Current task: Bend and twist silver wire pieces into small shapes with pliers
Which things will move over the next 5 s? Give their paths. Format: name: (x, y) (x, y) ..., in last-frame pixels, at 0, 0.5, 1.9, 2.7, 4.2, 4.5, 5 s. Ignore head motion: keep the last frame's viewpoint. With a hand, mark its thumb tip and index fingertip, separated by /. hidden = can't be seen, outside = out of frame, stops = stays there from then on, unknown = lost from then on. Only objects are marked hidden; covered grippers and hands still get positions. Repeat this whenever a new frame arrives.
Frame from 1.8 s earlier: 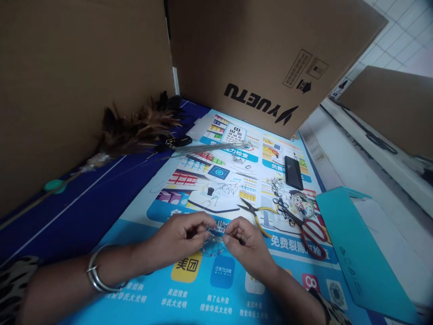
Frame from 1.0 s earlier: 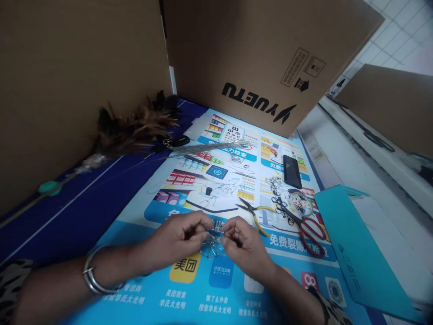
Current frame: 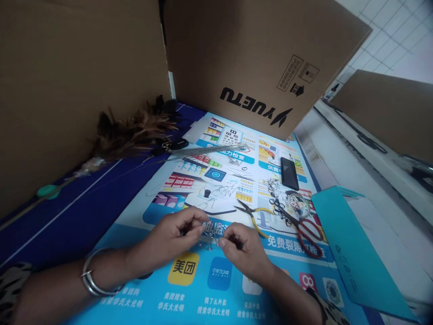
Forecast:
bunch of bent silver wire pieces: (210, 237) (211, 238) (206, 232) (209, 237) (214, 246) stops
left hand: (204, 225)/(206, 223) (205, 228)/(211, 223) (204, 223)/(209, 220) (205, 231)/(212, 228) (207, 235)/(208, 239) (209, 237)/(208, 241) (197, 248)/(209, 252)
right hand: (221, 241)/(227, 247) (223, 240)/(228, 246) (252, 215)/(252, 204) (222, 248)/(215, 247) (228, 242)/(222, 242) stops

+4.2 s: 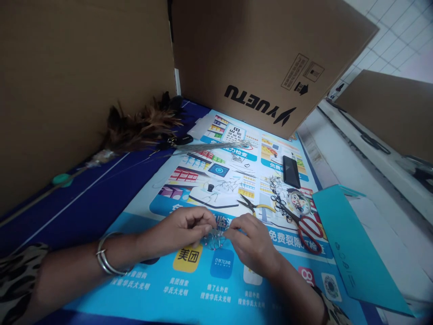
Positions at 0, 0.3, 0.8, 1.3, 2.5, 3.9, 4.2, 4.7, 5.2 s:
bunch of bent silver wire pieces: (217, 237) (216, 238) (218, 239) (217, 241) (212, 236) (208, 227) stops
left hand: (211, 226)/(212, 230) (213, 227)/(212, 232) (201, 237)/(212, 242) unknown
right hand: (231, 233)/(225, 234) (229, 235)/(225, 236) (231, 235)/(226, 235) (230, 236)/(226, 237) (224, 241)/(218, 245) (220, 232)/(212, 231) (220, 235)/(213, 233) (221, 234)/(214, 236) (226, 232)/(216, 228)

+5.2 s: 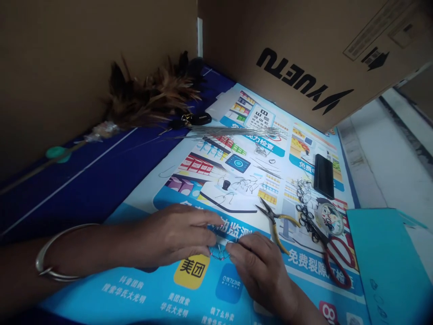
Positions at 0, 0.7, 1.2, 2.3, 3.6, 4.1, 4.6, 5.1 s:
bunch of bent silver wire pieces: (220, 246) (219, 246) (219, 247) (222, 246) (220, 259) (220, 256) (220, 246) (214, 183)
left hand: (206, 244)/(217, 242) (206, 245)/(215, 244) (206, 246)/(214, 245) (204, 248)/(215, 245) (207, 260)/(217, 252) (207, 257)/(217, 251) (207, 247)/(214, 242) (197, 192)/(207, 185)
right hand: (241, 254)/(229, 248) (240, 255)/(228, 251) (239, 256)/(228, 251) (251, 249)/(241, 244) (271, 227)/(276, 210) (272, 243)/(282, 214) (276, 238)/(275, 223) (267, 219)/(268, 207)

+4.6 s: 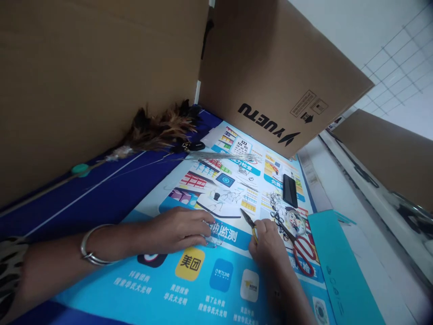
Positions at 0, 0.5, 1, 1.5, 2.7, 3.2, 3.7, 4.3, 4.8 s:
yellow-handled needle-nose pliers: (255, 228) (253, 218) (244, 203) (244, 212) (239, 213) (241, 212) (251, 208) (244, 213) (240, 210)
bunch of bent silver wire pieces: (214, 237) (208, 193) (204, 186) (202, 189) stops
left hand: (205, 238)/(209, 236) (197, 199)/(203, 194) (192, 191)/(200, 187) (189, 194)/(195, 191) (190, 194)/(197, 191) (189, 195)/(195, 191) stops
right hand: (256, 236)/(254, 225) (248, 220)/(248, 212) (237, 202)/(238, 203) (240, 214)/(239, 212) (233, 215)/(238, 215) (235, 213)/(239, 214) (245, 208)/(247, 208) (238, 213)/(242, 215) (236, 213)/(237, 209)

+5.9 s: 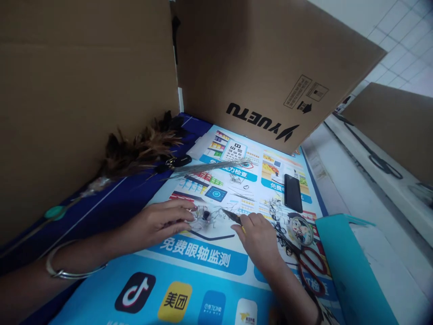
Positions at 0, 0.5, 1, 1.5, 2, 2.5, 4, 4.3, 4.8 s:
yellow-handled needle-nose pliers: (243, 223) (247, 225) (244, 230) (242, 230) (240, 232) (242, 235) stops
bunch of bent silver wire pieces: (202, 217) (229, 237) (223, 231) (223, 233) (219, 234) (220, 244) (217, 230) stops
left hand: (187, 225)/(195, 220) (217, 242)/(221, 245) (220, 236)/(219, 238) (221, 229)/(216, 239) (220, 224)/(214, 236) (219, 231)/(215, 242) (213, 224)/(212, 224) (210, 225)/(216, 220) (209, 225)/(212, 227)
right hand: (235, 227)/(241, 222) (240, 226)/(244, 222) (240, 232)/(243, 222) (241, 232)/(241, 223) (235, 235)/(237, 226) (232, 240)/(233, 234) (239, 238)/(240, 230) stops

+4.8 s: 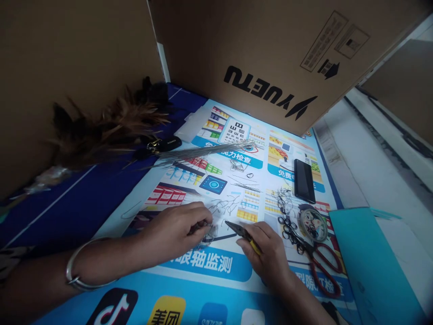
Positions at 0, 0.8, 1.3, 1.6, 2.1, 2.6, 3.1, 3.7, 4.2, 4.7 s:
yellow-handled needle-nose pliers: (250, 237) (246, 239) (246, 239) (244, 239) (248, 238) (249, 239) (246, 244) stops
bunch of bent silver wire pieces: (212, 230) (212, 233) (213, 236) (212, 237) (211, 237) (210, 237) (210, 244) (207, 249) (204, 253) (204, 252)
left hand: (205, 225)/(210, 226) (208, 221)/(202, 228) (209, 227)/(204, 232) (209, 227)/(205, 233) (210, 226)/(204, 232) (208, 226)/(204, 232) (208, 231)/(205, 237) (207, 233)/(204, 239) (211, 235)/(216, 241) (211, 235)/(213, 243)
right hand: (240, 241)/(241, 230) (238, 243)/(239, 231) (237, 243)/(238, 232) (236, 243)/(238, 235) (240, 243)/(240, 233) (241, 243)/(242, 234) (238, 249)/(240, 241) stops

